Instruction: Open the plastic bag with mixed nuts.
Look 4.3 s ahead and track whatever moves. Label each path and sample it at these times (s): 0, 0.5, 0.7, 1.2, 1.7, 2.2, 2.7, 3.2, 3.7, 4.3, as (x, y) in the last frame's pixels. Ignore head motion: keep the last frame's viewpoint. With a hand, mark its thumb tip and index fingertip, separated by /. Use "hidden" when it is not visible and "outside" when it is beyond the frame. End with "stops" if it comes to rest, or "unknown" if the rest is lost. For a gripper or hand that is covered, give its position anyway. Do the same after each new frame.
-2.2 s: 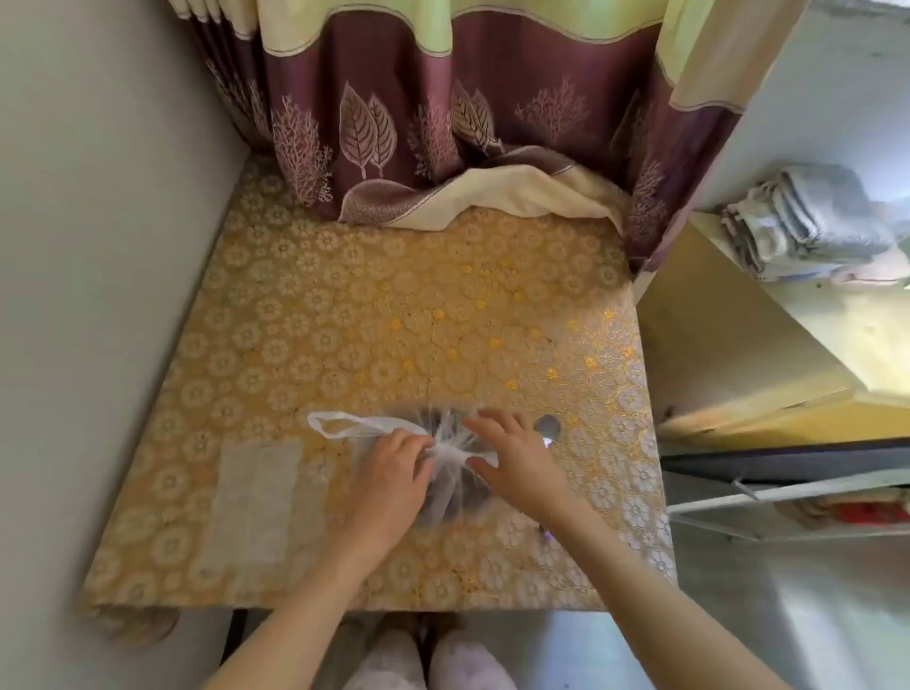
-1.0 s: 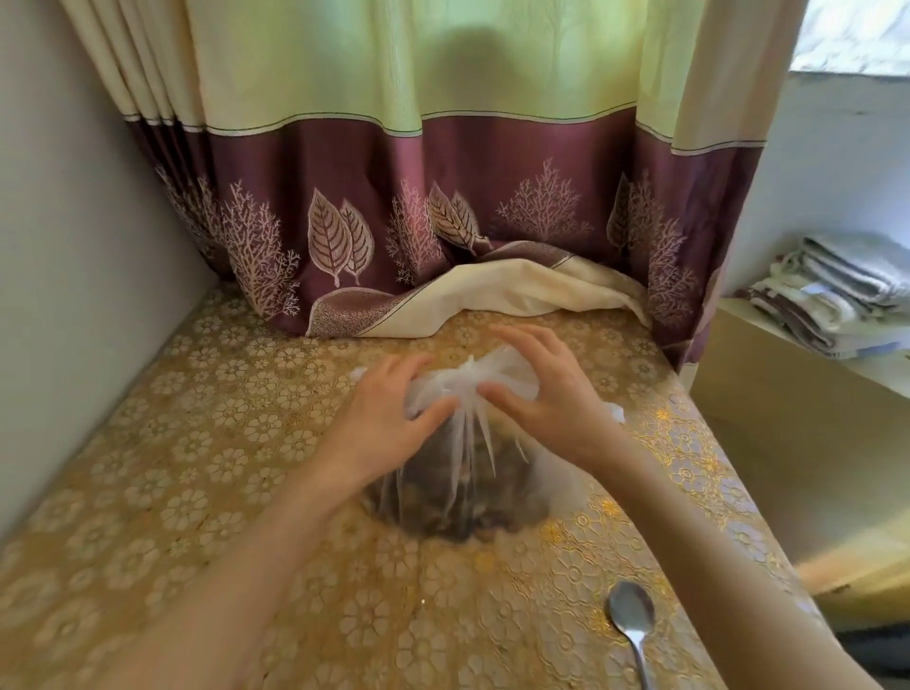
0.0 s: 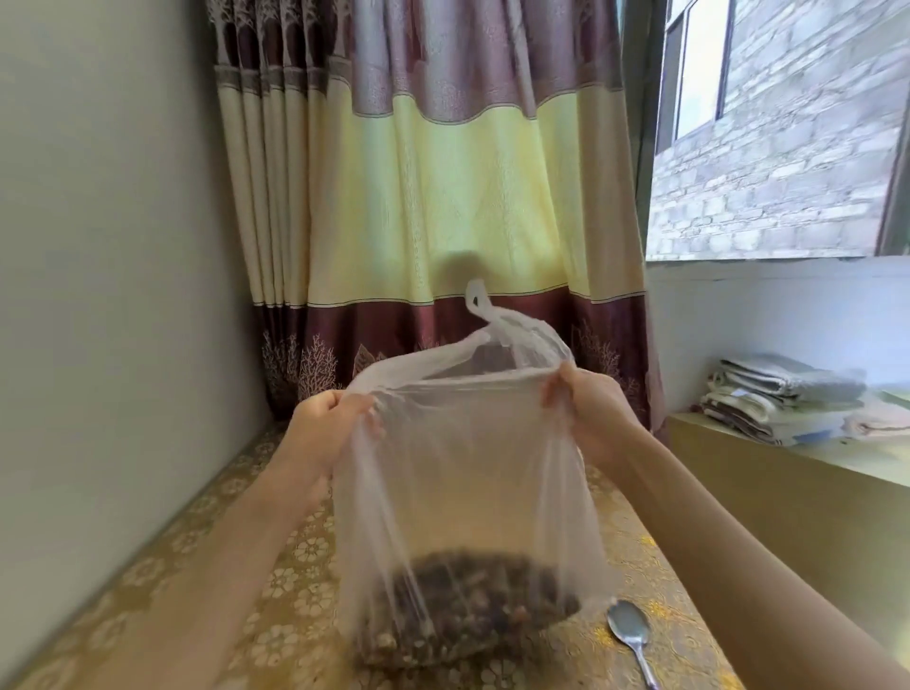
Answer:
white plastic bag of mixed nuts: (466, 534) (467, 615) (459, 640) (444, 671) outside outside outside outside (460, 680) outside
left hand: (374, 403)/(374, 411) (341, 445)/(338, 443) (351, 453)/(352, 446) (329, 487)/(329, 466) (290, 598)/(312, 580) (425, 641)/(430, 563) (406, 632)/(373, 590) (370, 614)/(379, 601) (344, 608)/(353, 593) (398, 617)/(411, 579)
right hand: (562, 363)/(546, 388) (591, 386)/(580, 394) (586, 401)/(569, 382) (440, 505)/(461, 544) (604, 547)/(584, 582) (520, 619)/(553, 562) (590, 626)/(558, 578) (563, 649)/(542, 583) (565, 583)/(555, 585) (538, 619)/(523, 561)

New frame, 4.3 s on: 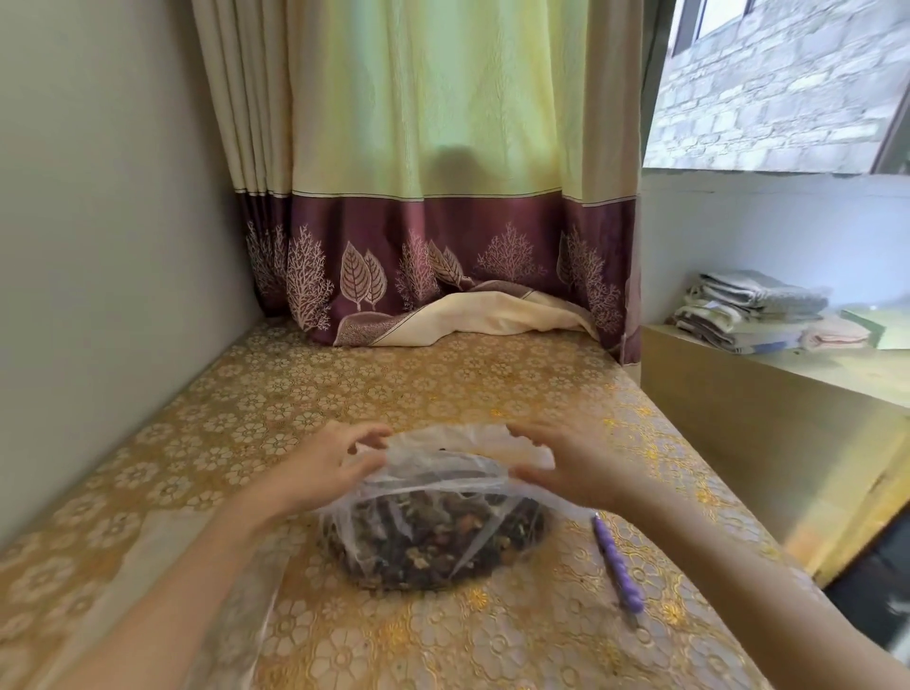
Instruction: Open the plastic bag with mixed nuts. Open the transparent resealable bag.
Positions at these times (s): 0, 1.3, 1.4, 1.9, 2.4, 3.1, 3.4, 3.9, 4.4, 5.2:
white plastic bag of mixed nuts: (441, 512) (443, 509) (440, 505) (433, 514) (428, 520) (436, 470) stops
transparent resealable bag: (156, 590) (156, 590) (156, 590) (156, 590) (156, 590) (156, 590) (156, 590) (156, 590) (190, 585) (368, 443)
left hand: (389, 460)/(400, 435) (321, 500)/(331, 508) (314, 498)/(317, 490) (310, 526)/(308, 508) (368, 473)/(358, 449) (351, 430)/(360, 435) (346, 415)/(349, 401) (197, 526)/(201, 501) (174, 495)/(178, 496) (391, 484)/(390, 484)
right hand: (507, 464)/(498, 424) (569, 506)/(560, 512) (558, 498)/(553, 483) (572, 493)/(567, 487) (517, 469)/(532, 458) (526, 399)/(527, 424) (517, 413)/(523, 409) (286, 562)/(279, 520) (282, 574)/(274, 531) (406, 455)/(398, 480)

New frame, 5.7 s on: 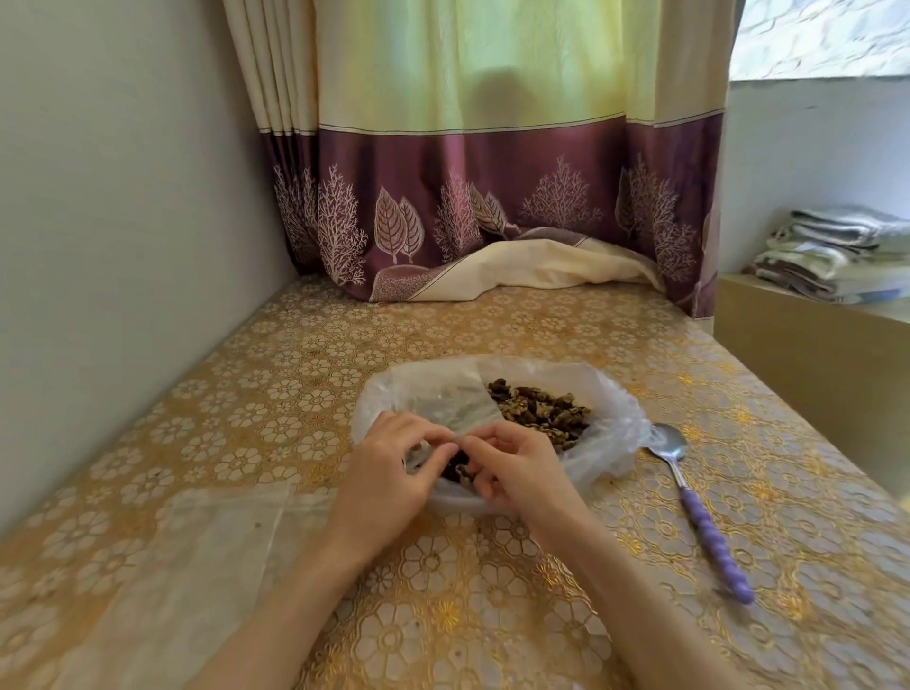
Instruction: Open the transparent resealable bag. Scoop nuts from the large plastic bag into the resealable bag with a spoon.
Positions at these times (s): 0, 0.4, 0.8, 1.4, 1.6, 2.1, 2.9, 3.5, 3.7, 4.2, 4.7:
transparent resealable bag: (444, 398) (445, 399) (452, 402) (442, 387) (474, 356) (434, 400) (411, 416) (430, 438) (430, 438) (428, 437) (409, 419)
left hand: (457, 449)/(460, 440) (448, 449)/(457, 439) (441, 440)/(449, 447) (423, 413)/(418, 397) (441, 418)/(438, 394) (371, 397)/(374, 384) (342, 381)/(349, 413) (471, 504)/(463, 355) (466, 507)/(468, 371) (451, 466)/(438, 422) (427, 429)/(397, 386)
right hand: (459, 438)/(453, 448) (453, 437)/(450, 455) (446, 443)/(439, 459) (490, 419)/(489, 444) (511, 389)/(496, 394) (502, 403)/(485, 414) (451, 450)/(453, 386) (443, 470)/(436, 419) (443, 473)/(439, 426) (468, 450)/(460, 420) (665, 478)/(707, 495)

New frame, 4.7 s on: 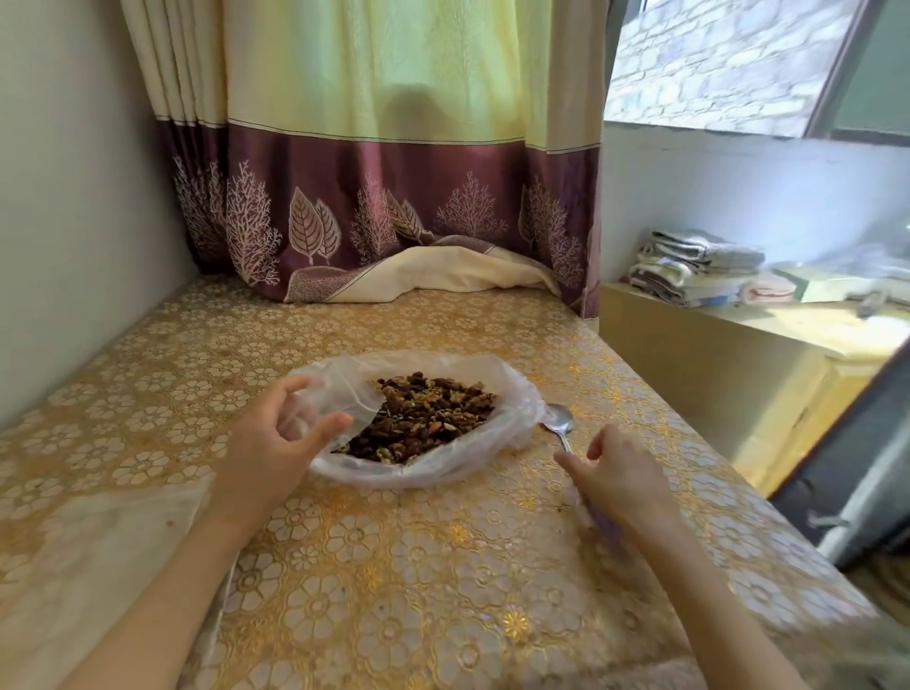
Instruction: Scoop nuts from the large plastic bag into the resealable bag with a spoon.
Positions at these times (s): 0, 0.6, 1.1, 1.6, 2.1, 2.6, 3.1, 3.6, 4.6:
transparent resealable bag: (334, 403) (307, 393) (308, 370) (328, 388) (337, 397) (325, 392) (310, 386) (279, 377) (287, 376)
spoon with purple handle: (573, 458) (589, 395) (496, 352) (493, 370) (489, 379) (480, 365) (385, 342) (376, 326) (499, 365)
left hand: (351, 411)/(321, 376) (325, 405)/(299, 371) (332, 378)/(316, 351) (351, 403)/(323, 366) (357, 414)/(332, 375) (348, 409)/(324, 368) (344, 401)/(319, 366) (315, 375)/(283, 348) (318, 377)/(293, 354)
right hand: (558, 446)/(590, 456) (586, 400)/(599, 412) (522, 334)/(498, 352) (514, 340)/(493, 372) (521, 345)/(488, 385) (524, 333)/(487, 371) (417, 306)/(392, 350) (417, 303)/(392, 323) (523, 341)/(502, 368)

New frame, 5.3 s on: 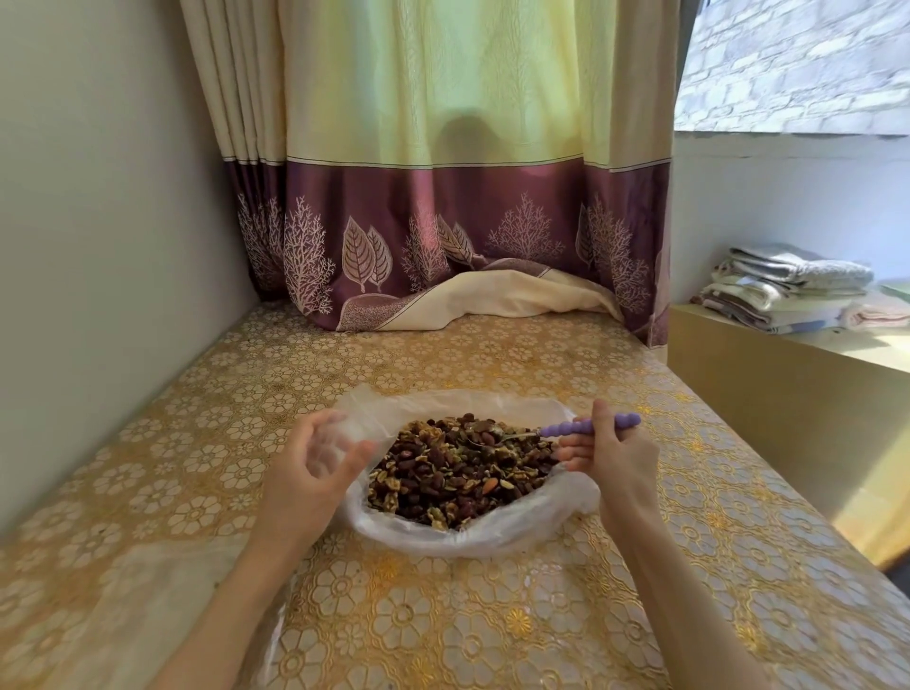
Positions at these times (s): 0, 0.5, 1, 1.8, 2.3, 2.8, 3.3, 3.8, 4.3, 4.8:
transparent resealable bag: (341, 434) (347, 440) (317, 432) (332, 428) (333, 433) (341, 439) (343, 443) (327, 441) stops
spoon with purple handle: (562, 428) (504, 379) (405, 385) (568, 406) (547, 428) (556, 428) (522, 383) (400, 386) (529, 363) (574, 393)
left hand: (376, 448)/(349, 408) (378, 454)/(355, 412) (350, 436)/(328, 392) (372, 445)/(336, 400) (369, 443)/(342, 407) (380, 448)/(353, 413) (386, 449)/(358, 418) (374, 445)/(339, 401) (356, 442)/(333, 400) (367, 452)/(335, 397)
right hand: (598, 395)/(559, 433) (554, 339)/(516, 381) (442, 343)/(412, 376) (595, 384)/(567, 405) (572, 397)/(547, 429) (595, 395)/(559, 432) (576, 346)/(527, 387) (430, 333)/(402, 382) (569, 324)/(538, 361) (599, 368)/(578, 391)

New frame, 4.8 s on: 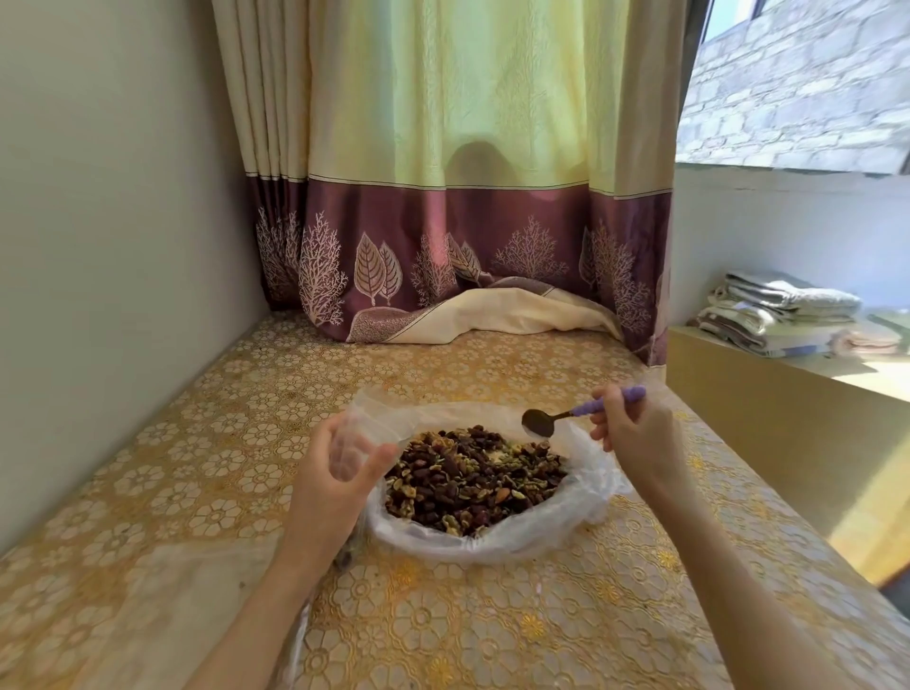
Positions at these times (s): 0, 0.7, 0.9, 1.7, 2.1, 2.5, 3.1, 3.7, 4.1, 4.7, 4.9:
spoon with purple handle: (584, 408) (574, 445) (581, 438) (467, 376) (454, 376) (552, 389) (590, 434) (584, 452) (574, 421) (431, 372) (428, 372)
left hand: (399, 456)/(360, 406) (398, 458)/(363, 404) (401, 458)/(364, 406) (406, 456)/(371, 410) (402, 446)/(361, 405) (379, 440)/(358, 412) (384, 437)/(366, 420) (398, 442)/(376, 426) (405, 444)/(381, 427) (396, 450)/(370, 412) (387, 434)/(364, 410)
right hand: (608, 385)/(588, 406) (605, 407)/(582, 446) (620, 411)/(594, 437) (509, 319)/(485, 375) (497, 328)/(468, 368) (591, 348)/(564, 383) (622, 393)/(600, 426) (618, 411)/(593, 449) (620, 384)/(582, 420) (465, 315)/(437, 374) (467, 319)/(438, 359)

